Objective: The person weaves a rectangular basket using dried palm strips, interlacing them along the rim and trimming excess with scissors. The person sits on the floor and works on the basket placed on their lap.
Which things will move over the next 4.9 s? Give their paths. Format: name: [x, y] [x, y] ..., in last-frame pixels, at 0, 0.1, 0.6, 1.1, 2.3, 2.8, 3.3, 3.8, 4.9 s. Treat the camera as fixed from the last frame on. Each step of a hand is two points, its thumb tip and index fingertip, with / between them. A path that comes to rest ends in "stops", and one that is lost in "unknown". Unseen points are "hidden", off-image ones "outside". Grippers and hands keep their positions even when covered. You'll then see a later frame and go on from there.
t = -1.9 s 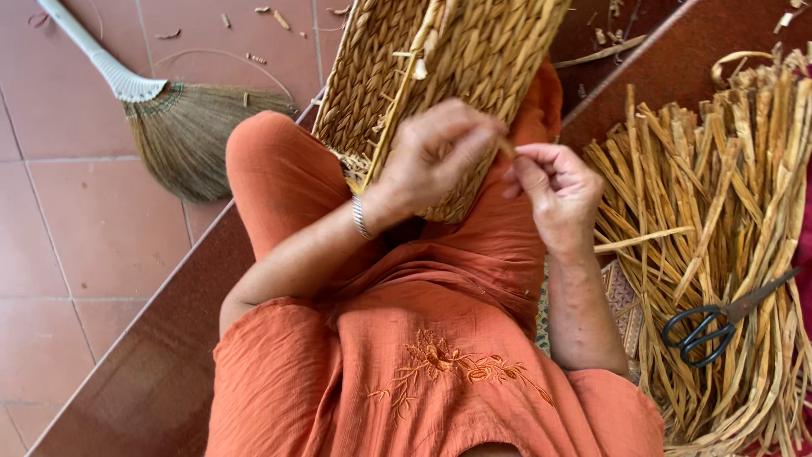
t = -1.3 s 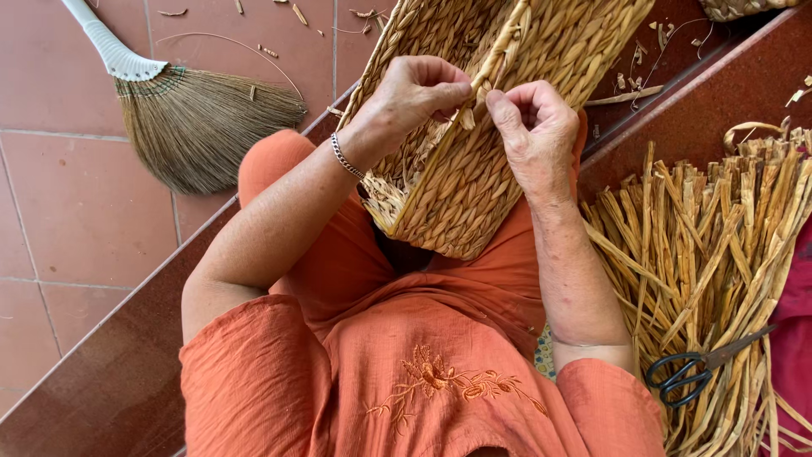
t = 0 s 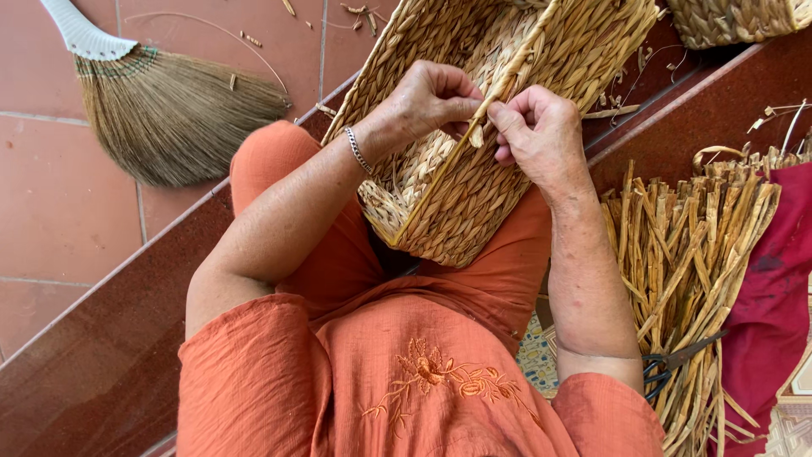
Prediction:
long dried palm strip: [501, 117] [501, 115] [526, 119] [526, 155] [423, 171] [323, 30] [318, 28] [313, 26] [394, 23]
left hand: [477, 103]/[479, 104] [478, 99]/[477, 105] [431, 87]/[437, 88] [468, 104]/[476, 68] [457, 87]/[459, 69] outside/[256, 4] unknown
right hand: [495, 107]/[503, 118] [493, 105]/[502, 115] [501, 117]/[515, 116] [533, 169]/[539, 165] [486, 126]/[494, 128] [481, 123]/[490, 124] [487, 127]/[495, 124] [491, 122]/[490, 124] [486, 123]/[488, 117]

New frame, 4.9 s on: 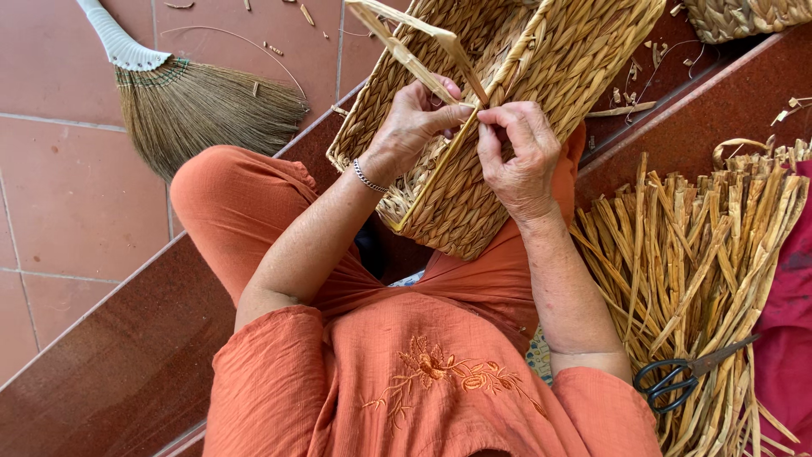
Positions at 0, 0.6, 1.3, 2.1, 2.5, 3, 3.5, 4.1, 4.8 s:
long dried palm strip: [393, 25] [365, 40] [512, 222] [522, 236] [492, 190] [531, 194] [428, 166] [347, 60] [340, 52]
left hand: [464, 104]/[457, 91] [454, 94]/[461, 102] [465, 97]/[464, 96] [474, 124]/[471, 115] [473, 130]/[476, 111] [477, 128]/[474, 118] [460, 109]/[457, 122] [313, 29]/[321, 42] [238, 0]/[242, 10]
right hand: [483, 120]/[485, 115] [478, 122]/[479, 116] [577, 315]/[575, 319] [503, 189]/[503, 187] [488, 198]/[495, 211] [541, 190]/[531, 213] [491, 119]/[480, 101] [476, 114]/[474, 102] [489, 132]/[490, 83]

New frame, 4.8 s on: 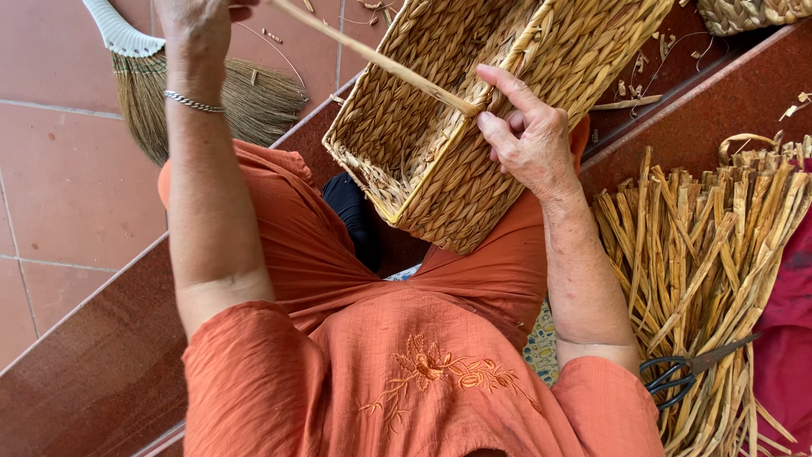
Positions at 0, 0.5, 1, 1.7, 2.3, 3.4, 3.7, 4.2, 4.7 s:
long dried palm strip: [330, 32] [331, 25] [385, 48] [415, 58] [410, 69] [493, 160] [481, 166] [480, 180] [387, 192]
left hand: outside [314, 24]/[350, 56] [447, 115]/[446, 100] [454, 111]/[460, 109] [455, 125]/[456, 106] [470, 101]/[463, 100] [459, 134]/[454, 125] [462, 128]/[453, 119] [447, 103]/[444, 125]
right hand: [487, 118]/[487, 66] [481, 127]/[490, 67] [472, 130]/[488, 67] [474, 136]/[483, 142] [491, 145]/[499, 154] [492, 172]/[501, 170] [479, 177]/[491, 194] [479, 192]/[483, 211] [479, 135]/[473, 118]

